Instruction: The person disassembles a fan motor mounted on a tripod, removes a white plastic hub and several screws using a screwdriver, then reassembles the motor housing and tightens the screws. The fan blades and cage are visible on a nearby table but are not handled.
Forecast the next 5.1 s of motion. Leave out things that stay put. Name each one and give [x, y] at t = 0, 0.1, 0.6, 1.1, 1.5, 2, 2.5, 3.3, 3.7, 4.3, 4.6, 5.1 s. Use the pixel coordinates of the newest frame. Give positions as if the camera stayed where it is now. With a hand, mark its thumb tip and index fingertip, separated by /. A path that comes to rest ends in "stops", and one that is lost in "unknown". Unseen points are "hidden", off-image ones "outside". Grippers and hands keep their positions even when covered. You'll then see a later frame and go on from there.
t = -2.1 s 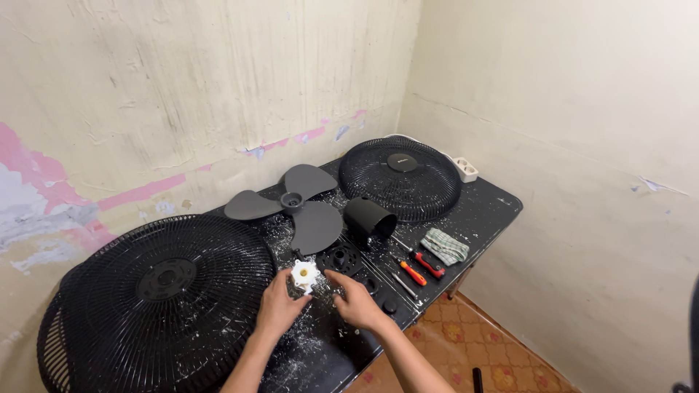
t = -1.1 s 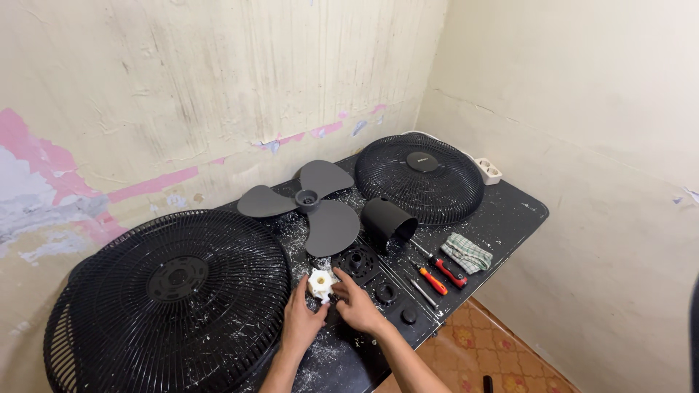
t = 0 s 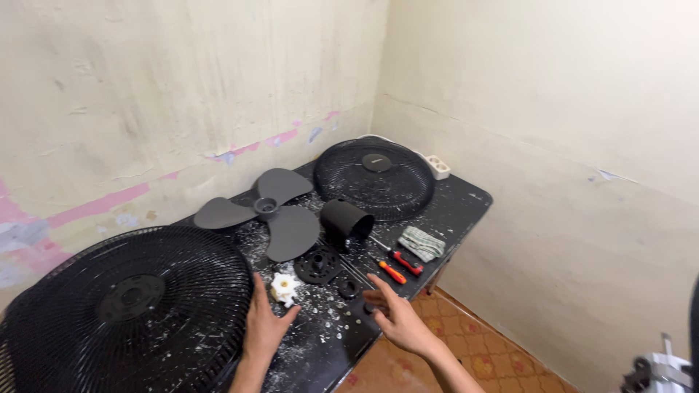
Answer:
silver fan motor on black stand: [666, 374] [666, 374] [666, 374] [666, 374] [663, 374] [659, 361] [661, 374] [650, 372] [657, 371] [659, 370] [637, 370] [633, 362]
left hand: [298, 305]/[252, 271] [296, 304]/[252, 271] [427, 314]/[419, 310] outside/[635, 329] [652, 388]/[619, 335] [651, 379]/[617, 323] outside/[609, 373] outside/[604, 336] [644, 373]/[621, 326] [655, 376]/[624, 336] [659, 392]/[630, 343] [654, 381]/[622, 345]
right hand: [379, 312]/[369, 273] [402, 324]/[389, 291] outside outside outside/[674, 360] [670, 389]/[670, 347] [698, 381]/[667, 351] outside outside/[673, 367] outside/[657, 377] outside/[600, 378] [601, 391]/[598, 371]

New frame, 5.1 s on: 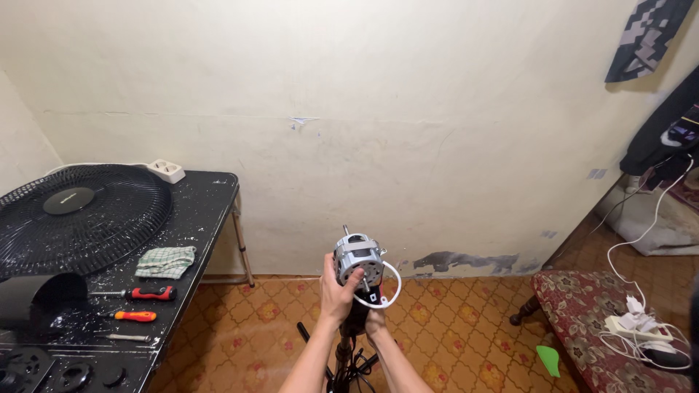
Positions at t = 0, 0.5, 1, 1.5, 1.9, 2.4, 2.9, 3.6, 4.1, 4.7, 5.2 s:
silver fan motor on black stand: [358, 259] [360, 258] [368, 257] [377, 258] [376, 266] [365, 270] [373, 271] stops
orange and red screwdriver: [133, 316] [133, 316] [133, 316] [133, 316] [133, 316] [133, 316] [133, 316] [134, 322] [131, 301] [229, 296] [225, 302]
left hand: [361, 269]/[345, 252] [358, 270]/[350, 250] [365, 268]/[356, 248] [368, 273]/[351, 246] [366, 282]/[352, 253] [218, 325]/[220, 285] [154, 307]/[149, 291] [141, 327]/[158, 307] [145, 310]/[151, 288] [250, 293]/[236, 286] [247, 288]/[239, 276]
right hand: [365, 287]/[362, 272] [364, 292]/[362, 279] [373, 287]/[371, 278] [420, 280]/[409, 270] [393, 272]/[392, 246] [380, 284]/[380, 252] [390, 288]/[390, 253] [382, 275]/[378, 250] [381, 275]/[377, 251] [374, 273]/[369, 248] [374, 274]/[370, 251]

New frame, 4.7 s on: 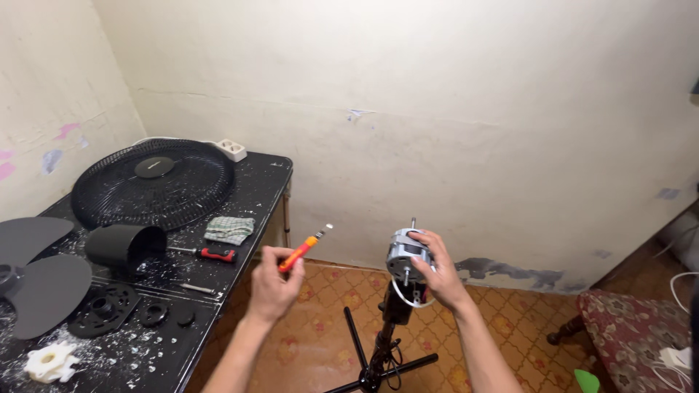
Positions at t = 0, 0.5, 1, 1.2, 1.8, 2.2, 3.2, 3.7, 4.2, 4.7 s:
orange and red screwdriver: [300, 251] [295, 257] [230, 265] [216, 267] [225, 268] [226, 272] stops
left hand: [301, 261]/[289, 254] [297, 257]/[292, 245] [224, 272]/[233, 255] [212, 278]/[221, 258] [217, 285]/[225, 265] [217, 283]/[226, 267] [217, 278]/[230, 268] [220, 275]/[229, 267] [225, 276]/[229, 271] [226, 277]/[227, 275]

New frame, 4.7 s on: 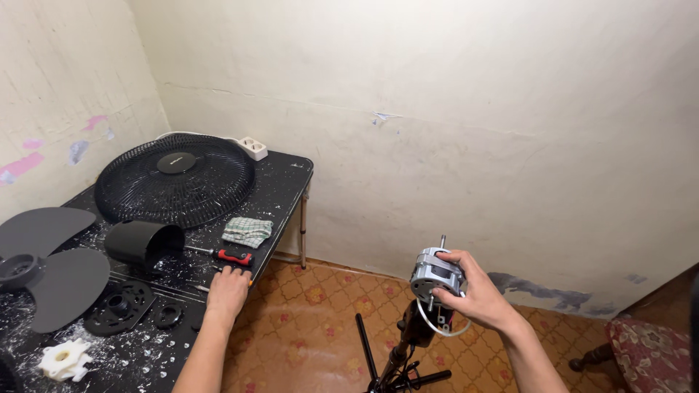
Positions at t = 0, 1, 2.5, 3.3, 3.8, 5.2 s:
orange and red screwdriver: [249, 281] [249, 281] [216, 266] [242, 254] [353, 261] hidden
left hand: [243, 281]/[244, 279] [243, 279]/[244, 278] [223, 264]/[210, 263] [249, 255]/[235, 243] [354, 265]/[357, 248] [404, 273]/[408, 265]
right hand: [437, 291]/[442, 257] [438, 294]/[440, 257] [441, 293]/[441, 256] [435, 289]/[435, 253] [423, 284]/[436, 253] [427, 294]/[443, 262]

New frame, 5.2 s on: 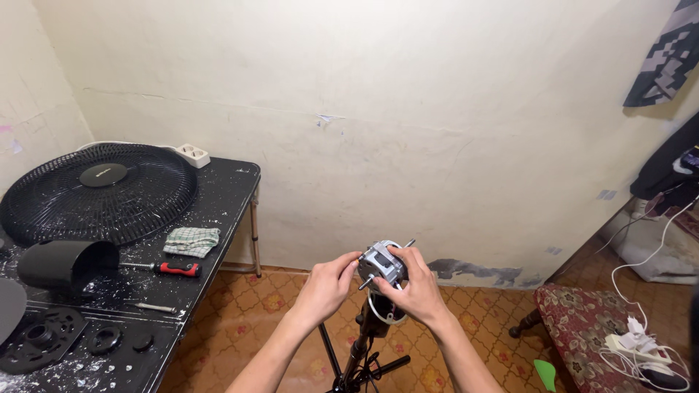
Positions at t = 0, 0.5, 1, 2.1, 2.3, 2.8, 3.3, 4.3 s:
silver fan motor on black stand: [383, 264] [382, 262] [390, 265] [395, 260] stops
orange and red screwdriver: hidden [347, 266] [358, 290] [398, 289] [396, 285] [423, 285] stops
left hand: [353, 263]/[357, 255] [361, 264]/[361, 256] [360, 268]/[362, 252] [373, 271]/[363, 234] [381, 279]/[375, 240] [403, 285]/[378, 259] [410, 288]/[384, 262] [410, 287]/[384, 261]
right hand: [377, 280]/[390, 248] [378, 281]/[390, 248] [395, 284]/[390, 249] [414, 290]/[402, 313] [412, 286]/[401, 308] [436, 277]/[424, 295] [428, 287]/[431, 284] [421, 287]/[425, 273]

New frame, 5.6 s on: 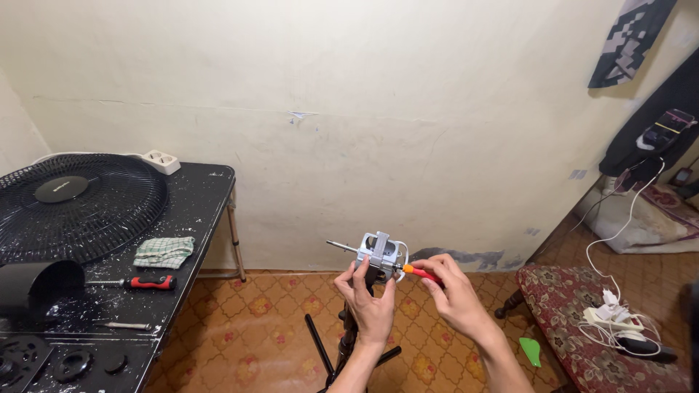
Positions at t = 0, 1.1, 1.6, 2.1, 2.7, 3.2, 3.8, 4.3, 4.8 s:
orange and red screwdriver: [418, 273] [400, 273] hidden hidden hidden hidden hidden hidden hidden
left hand: [393, 280]/[364, 256] [392, 282]/[364, 257] [389, 279]/[363, 256] [381, 280]/[365, 257] [370, 259]/[369, 252] [368, 260]/[371, 254] [374, 271]/[371, 259] [369, 265]/[369, 259] [362, 263]/[364, 261]
right hand: [424, 279]/[416, 263] [400, 281]/[403, 269] [397, 282]/[392, 261] [392, 278]/[386, 260] [386, 269]/[386, 257] [387, 270]/[387, 257] [385, 272]/[386, 257] [386, 272]/[388, 259] [387, 276]/[392, 267]

